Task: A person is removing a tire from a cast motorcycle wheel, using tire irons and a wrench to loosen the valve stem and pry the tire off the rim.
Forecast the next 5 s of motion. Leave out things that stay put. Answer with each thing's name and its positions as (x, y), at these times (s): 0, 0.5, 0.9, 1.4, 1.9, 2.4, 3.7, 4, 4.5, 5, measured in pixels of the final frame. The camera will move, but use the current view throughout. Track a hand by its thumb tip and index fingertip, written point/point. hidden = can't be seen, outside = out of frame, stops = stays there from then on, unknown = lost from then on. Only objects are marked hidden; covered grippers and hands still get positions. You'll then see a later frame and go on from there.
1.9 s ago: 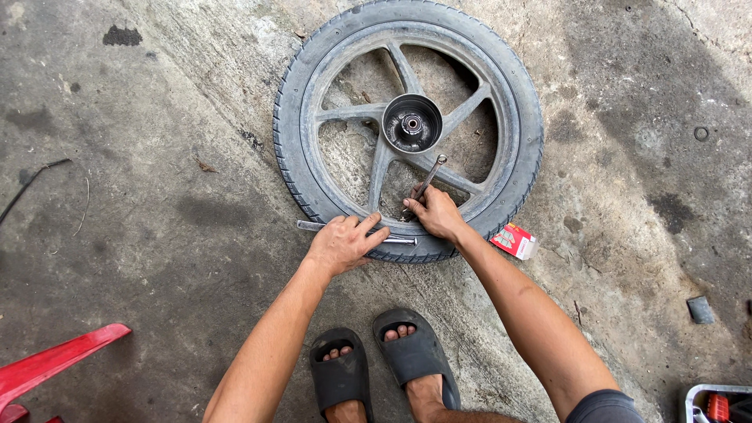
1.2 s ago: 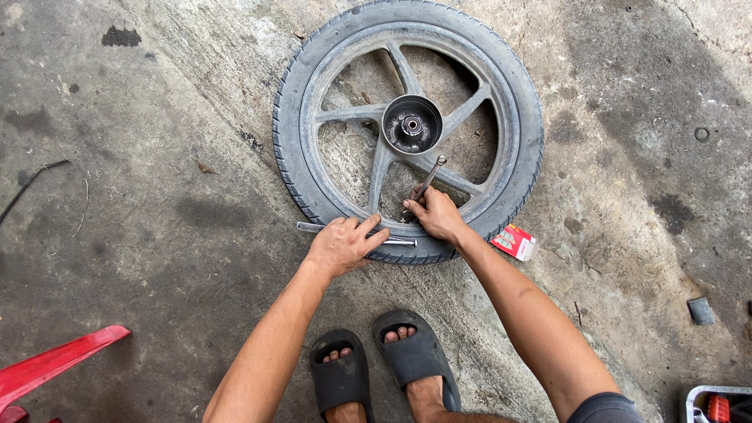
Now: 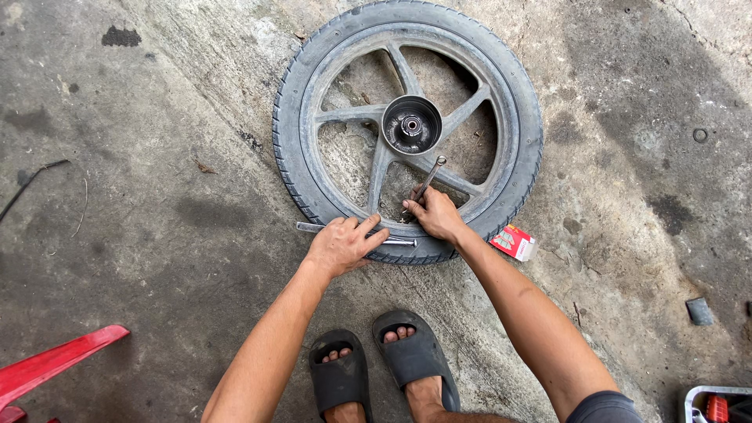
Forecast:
chrome tire iron: (374, 240) (374, 240) (374, 239) (374, 239) (373, 238) (373, 239) (316, 263) (274, 282) (275, 260) (221, 236)
dark flat tire iron: (338, 231) (338, 232) (339, 231) (339, 231) (338, 231) (338, 232) (304, 265) (267, 284) (283, 268) (289, 279)
left hand: (364, 268)/(389, 236) (365, 268)/(388, 236) (364, 269)/(388, 237) (364, 268)/(387, 237) (364, 268)/(388, 236) (364, 268)/(388, 237) (325, 273)/(311, 265) (284, 288)/(274, 286) (281, 286)/(278, 272) (300, 237)/(304, 239)

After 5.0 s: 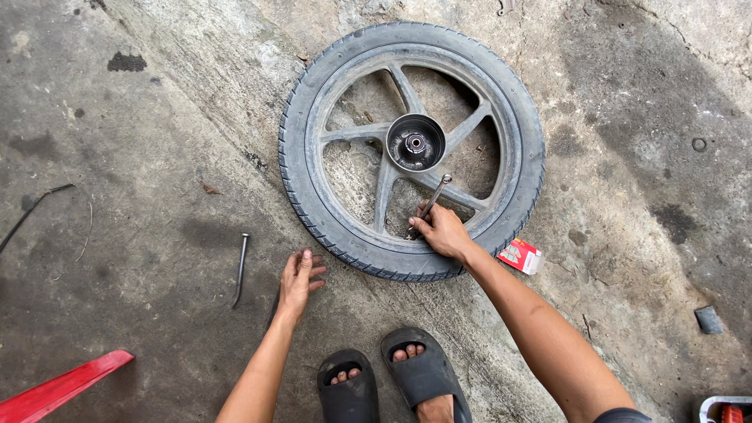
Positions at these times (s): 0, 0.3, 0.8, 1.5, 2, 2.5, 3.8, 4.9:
small combination wrench: (431, 203) (429, 206) (434, 217) (431, 219) (428, 216) (423, 230) (419, 221) (429, 217)
chrome tire iron: (241, 270) (241, 270) (157, 245) (283, 279) (290, 284) stops
left hand: (305, 254)/(309, 256) (285, 215)/(283, 219) (170, 262)/(154, 259) (289, 302)/(286, 293) (279, 147)/(286, 179) (278, 160)/(285, 185) (276, 170)/(288, 192) (279, 152)/(283, 172)
right hand: (412, 226)/(418, 223) (412, 228)/(419, 226) (415, 232)/(423, 228) (411, 233)/(422, 231) (411, 232)/(420, 228) (407, 237)/(419, 231) (407, 229)/(415, 230) (420, 239)/(424, 237)

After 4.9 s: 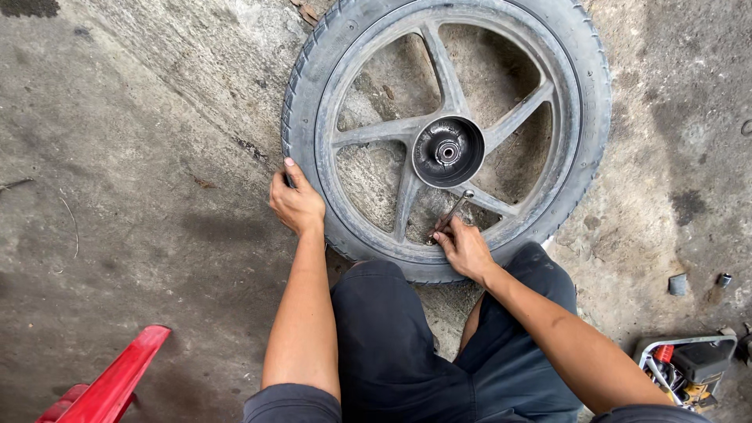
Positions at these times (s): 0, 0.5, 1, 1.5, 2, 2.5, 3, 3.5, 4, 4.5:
motorcycle wheel with tire: (447, 139) (441, 137) (454, 138) (455, 122) (456, 116) (451, 118) (451, 118) (449, 114) (449, 112) (451, 118)
small combination wrench: (451, 215) (445, 222) (452, 231) (453, 232) (456, 230) (460, 230) (461, 235) (458, 232) stops
left hand: (286, 166)/(290, 178) (278, 108)/(272, 110) outside/(354, 19) outside/(352, 27) (380, 9)/(349, 34) (380, 17)/(347, 37) (384, 17)/(351, 37) outside/(356, 3) outside outside

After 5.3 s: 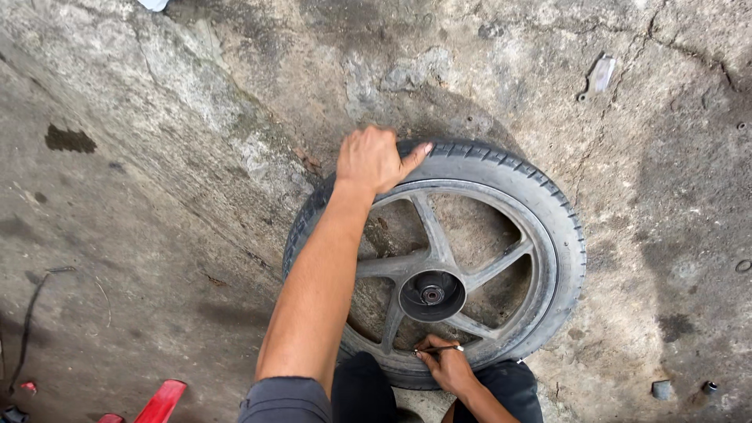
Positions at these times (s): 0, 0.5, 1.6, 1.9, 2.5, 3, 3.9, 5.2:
motorcycle wheel with tire: (434, 270) (434, 256) (433, 258) (432, 259) (433, 257) (431, 250) (432, 256) (408, 257)
left hand: (431, 148)/(383, 162) (430, 150)/(390, 150) (427, 160)/(389, 152) (427, 159)/(389, 151) (428, 158)/(390, 151) (419, 149)/(382, 150) (434, 160)/(397, 152) (586, 231)/(551, 212)
right hand: (418, 356)/(420, 357) (418, 355)/(420, 358) (419, 355)/(422, 360) (419, 357)/(420, 360) (416, 358)/(417, 357) (413, 358)/(417, 356) (413, 355)/(419, 356) (429, 340)/(414, 332)

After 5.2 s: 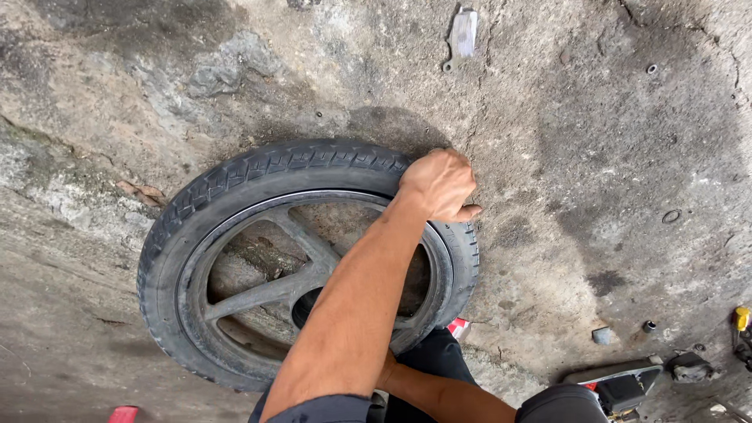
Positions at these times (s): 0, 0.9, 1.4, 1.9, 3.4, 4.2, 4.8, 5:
motorcycle wheel with tire: (309, 268) (318, 274) (321, 264) (329, 289) (331, 268) (315, 294) (311, 325) (307, 323)
small combination wrench: hidden hidden (361, 359) (355, 373) (362, 362) (361, 354) (336, 343) (335, 343)
left hand: (479, 218)/(439, 203) (479, 236)/(464, 228) (505, 287)/(498, 286) (194, 284)/(188, 267) (193, 322)/(217, 327) (180, 323)/(185, 324) (165, 337)/(184, 316) (162, 332)/(186, 307)
right hand: (360, 337)/(342, 333) (399, 257)/(411, 254) (498, 243)/(484, 248) (324, 382)/(336, 379) (332, 367)/(339, 366) (346, 349)/(350, 349) (340, 359)/(344, 351) (338, 363)/(338, 349)

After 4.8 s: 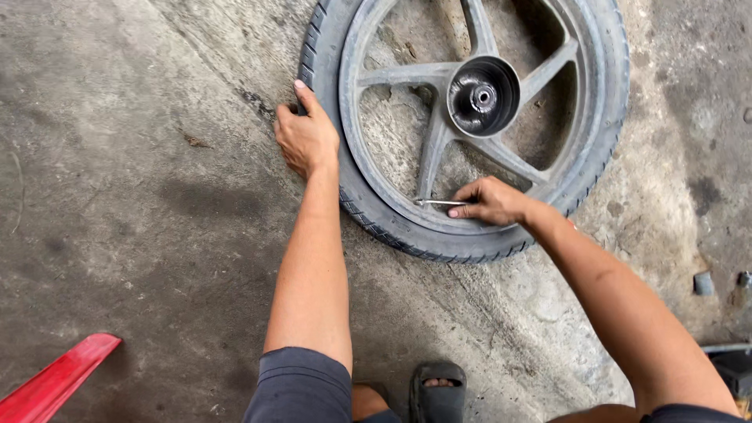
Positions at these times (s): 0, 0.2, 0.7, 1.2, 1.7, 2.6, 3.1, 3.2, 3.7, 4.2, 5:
small combination wrench: (448, 202) (450, 195) (450, 186) (455, 187) (451, 194) (445, 193) (453, 187) (454, 181) (453, 193) (493, 180) (607, 225)
chrome tire iron: hidden hidden hidden hidden (322, 254) (322, 254) (312, 256) (304, 258) (385, 226) (442, 217) (662, 281)
dark flat tire iron: hidden hidden hidden hidden hidden (295, 253) (301, 256) (293, 257) (363, 223) (420, 215) (551, 285)
left hand: (298, 88)/(297, 114) (294, 86)/(298, 112) (293, 86)/(300, 111) (285, 93)/(295, 120) (325, 167)/(300, 153) (298, 269)/(284, 262) (312, 263)/(299, 262) (307, 261)/(296, 262) (366, 232)/(367, 231) (422, 227)/(415, 223) (545, 313)/(542, 283)
right hand: (452, 220)/(452, 220) (454, 219)/(446, 215) (453, 217)/(444, 206) (460, 217)/(486, 208) (454, 218)/(451, 224) (441, 218)/(435, 214) (445, 218)/(433, 210) (442, 216)/(436, 209) (446, 218)/(438, 217) (483, 201)/(479, 193) (635, 280)/(632, 267)

